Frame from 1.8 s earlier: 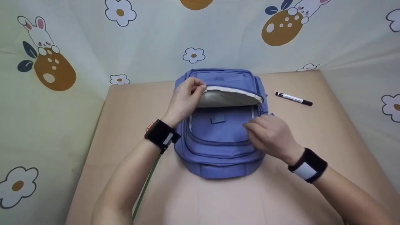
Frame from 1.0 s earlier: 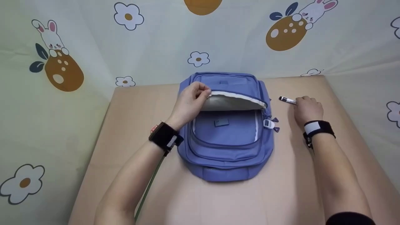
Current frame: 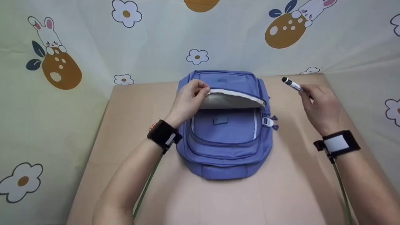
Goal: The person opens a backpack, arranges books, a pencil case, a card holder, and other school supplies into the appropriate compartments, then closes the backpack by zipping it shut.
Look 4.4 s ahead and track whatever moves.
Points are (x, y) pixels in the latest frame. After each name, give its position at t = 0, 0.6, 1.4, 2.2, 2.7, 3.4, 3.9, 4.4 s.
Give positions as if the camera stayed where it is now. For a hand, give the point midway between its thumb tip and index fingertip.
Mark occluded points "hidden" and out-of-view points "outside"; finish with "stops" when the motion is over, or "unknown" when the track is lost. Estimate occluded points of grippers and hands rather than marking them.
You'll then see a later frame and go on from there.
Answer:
black and white marker pen: (299, 88) (223, 129) (225, 141) (225, 141) hidden hidden hidden hidden
left hand: (206, 91) (206, 92) (206, 95) (208, 123) (207, 142) (230, 145) stops
right hand: (296, 93) (225, 131) (234, 120) (250, 128) (247, 141) (246, 145) (261, 123) (261, 110)

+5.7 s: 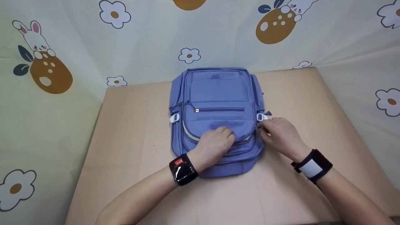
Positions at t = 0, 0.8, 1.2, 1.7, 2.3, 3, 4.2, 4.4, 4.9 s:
left hand: (225, 141) (209, 140) (209, 139) (209, 140) (194, 138) (192, 138) (193, 139) (192, 139) (190, 135)
right hand: (257, 130) (259, 133) (253, 146) (237, 150) (238, 150) (232, 152) (228, 143) stops

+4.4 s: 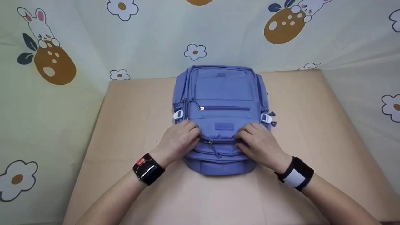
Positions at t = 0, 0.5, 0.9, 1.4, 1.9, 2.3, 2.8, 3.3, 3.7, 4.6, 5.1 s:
left hand: (196, 136) (194, 133) (204, 146) (205, 145) (195, 140) (186, 135) (188, 137) (188, 135) (181, 127) (181, 125) (178, 115)
right hand: (234, 142) (235, 143) (234, 143) (233, 143) (233, 144) (233, 143) (214, 143) (210, 141) (210, 142) (199, 137) (198, 139)

